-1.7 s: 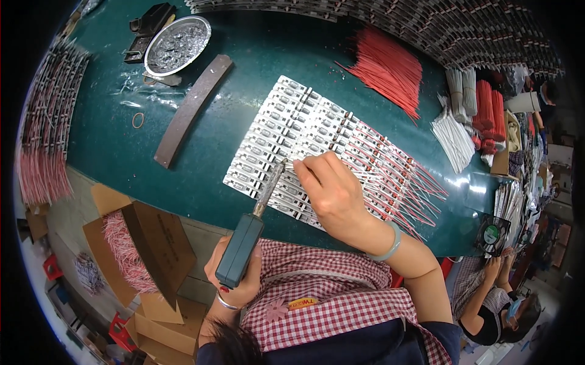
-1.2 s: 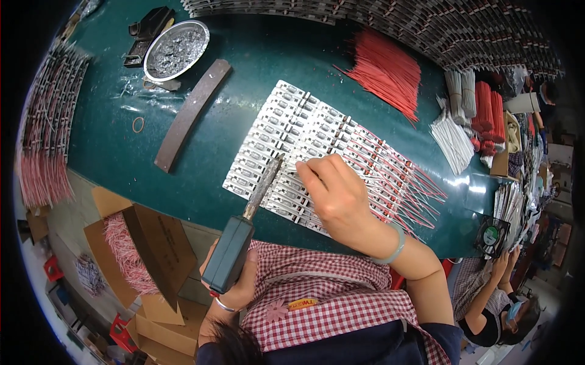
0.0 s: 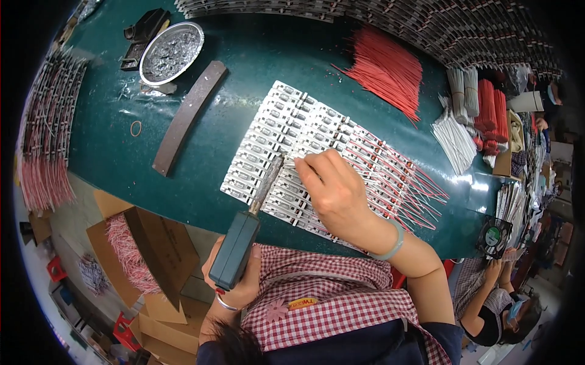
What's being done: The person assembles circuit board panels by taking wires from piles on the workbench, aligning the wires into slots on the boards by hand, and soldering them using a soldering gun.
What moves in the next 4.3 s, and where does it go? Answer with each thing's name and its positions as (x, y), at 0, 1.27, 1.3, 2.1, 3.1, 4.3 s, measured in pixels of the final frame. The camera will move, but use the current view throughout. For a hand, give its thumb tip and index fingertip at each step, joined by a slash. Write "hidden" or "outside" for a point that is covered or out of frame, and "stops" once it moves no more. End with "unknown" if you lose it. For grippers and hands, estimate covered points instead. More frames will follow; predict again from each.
dark green soldering gun: (244, 230) (246, 223) (246, 223) (253, 211) (251, 204) (251, 197)
bunch of white wires: (329, 169) (332, 161) (332, 162) (335, 155) (337, 150) (339, 146)
left hand: (253, 248)/(246, 238) (254, 243)/(245, 233) (254, 242)/(245, 232) (259, 236)/(251, 227) (258, 229)/(249, 218) (259, 225)/(251, 212)
right hand: (309, 186)/(302, 161) (313, 178)/(306, 155) (313, 179)/(306, 155) (315, 171)/(310, 147) (318, 164)/(313, 140) (321, 159)/(315, 134)

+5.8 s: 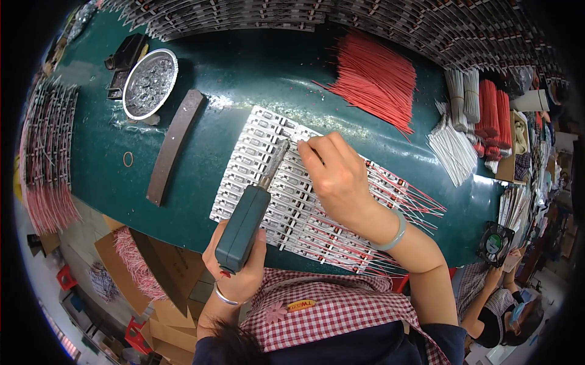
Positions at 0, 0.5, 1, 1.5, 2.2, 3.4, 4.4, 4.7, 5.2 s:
dark green soldering gun: (251, 205) (240, 210) (251, 197) (253, 196) (228, 199) (227, 200) (249, 185) stops
bunch of red wires: hidden hidden hidden hidden (375, 99) (380, 104) (342, 143) stops
left hand: (257, 231)/(249, 222) (252, 239)/(239, 224) (259, 227)/(250, 214) (260, 226)/(251, 215) (240, 230)/(225, 212) (241, 227)/(226, 211) (259, 216)/(248, 207) stops
right hand: (311, 166)/(306, 147) (311, 166)/(303, 144) (315, 157)/(311, 137) (314, 157)/(306, 135) (373, 115)/(371, 101) (358, 132)/(355, 130) (322, 149)/(309, 130) (320, 151)/(309, 130) (318, 152)/(311, 129)

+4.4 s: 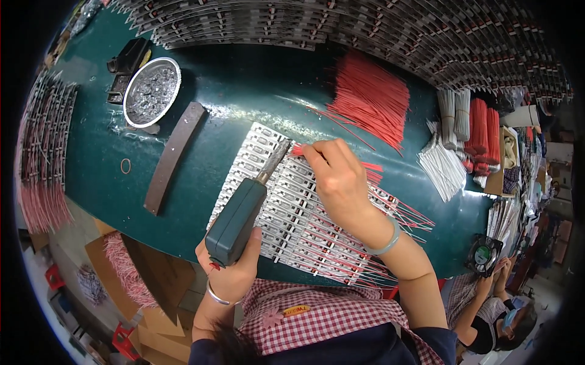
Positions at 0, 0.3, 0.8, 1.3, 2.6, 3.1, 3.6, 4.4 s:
dark green soldering gun: (247, 199) (253, 197) (249, 198) (233, 203) (247, 206) (235, 212) (235, 216) (244, 215)
bunch of red wires: (336, 161) (337, 160) (336, 160) (336, 160) (333, 167) (332, 168) (329, 173) (331, 173)
left hand: (256, 229)/(246, 220) (258, 229)/(249, 219) (258, 230)/(248, 220) (245, 235)/(231, 218) (254, 236)/(245, 225) (247, 242)/(235, 229) (245, 244)/(235, 233) (251, 244)/(241, 233)
right hand: (317, 166)/(306, 147) (315, 168)/(306, 147) (313, 168)/(308, 147) (313, 167)/(307, 148) (309, 176)/(303, 155) (307, 175)/(303, 155) (306, 184)/(300, 163) (306, 184)/(300, 162)

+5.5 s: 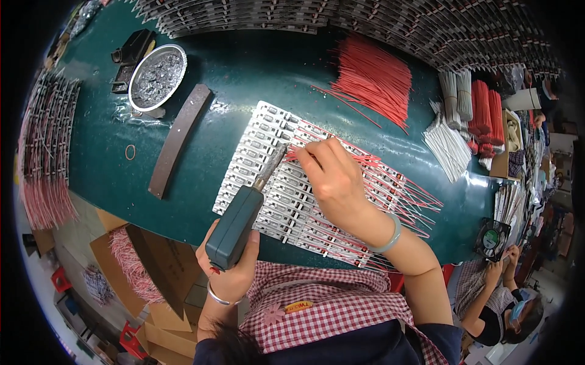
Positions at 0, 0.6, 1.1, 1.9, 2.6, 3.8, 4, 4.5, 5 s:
dark green soldering gun: (245, 205) (239, 209) (249, 203) (241, 205) (243, 212) (247, 209) (230, 212) (138, 201) (238, 219)
bunch of red wires: (334, 157) (334, 157) (335, 155) (334, 155) (332, 162) (332, 162) (332, 161) (331, 163) (325, 174)
left hand: (253, 232)/(242, 221) (247, 238)/(237, 226) (256, 230)/(246, 220) (252, 234)/(241, 223) (250, 237)/(238, 226) (254, 235)/(246, 227) (243, 235)/(224, 225) (166, 219)/(143, 202) (249, 246)/(237, 233)
right hand: (307, 170)/(303, 152) (308, 169)/(304, 154) (308, 167)/(304, 150) (308, 166)/(305, 152) (306, 175)/(301, 159) (306, 172)/(302, 156) (306, 172)/(303, 157) (309, 177)/(303, 159) (306, 183)/(298, 163)

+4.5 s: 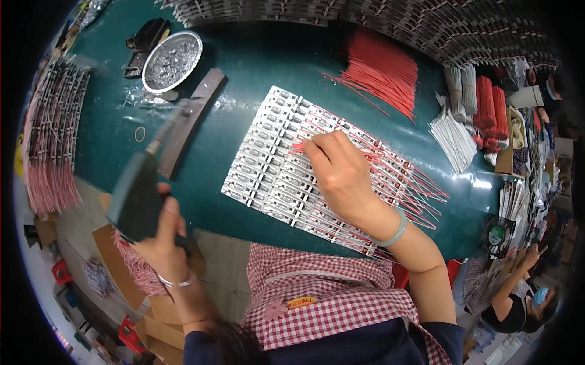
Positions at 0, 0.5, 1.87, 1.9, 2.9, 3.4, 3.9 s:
dark green soldering gun: (143, 178) (243, 205) (238, 212) (238, 212) (233, 215) (235, 220) (241, 219)
bunch of red wires: (338, 151) (332, 161) (329, 166) (329, 166) (329, 165) (327, 174) (328, 173)
left hand: (169, 198)/(148, 181) (253, 233)/(241, 220) (248, 237)/(237, 226) (248, 237)/(237, 226) (245, 241)/(234, 231) (245, 243)/(234, 229) (248, 243)/(240, 233)
right hand: (316, 164)/(311, 145) (313, 170)/(306, 149) (308, 175)/(303, 157) (308, 175)/(302, 157) (306, 177)/(302, 159) (303, 181)/(300, 167) (303, 183)/(298, 168)

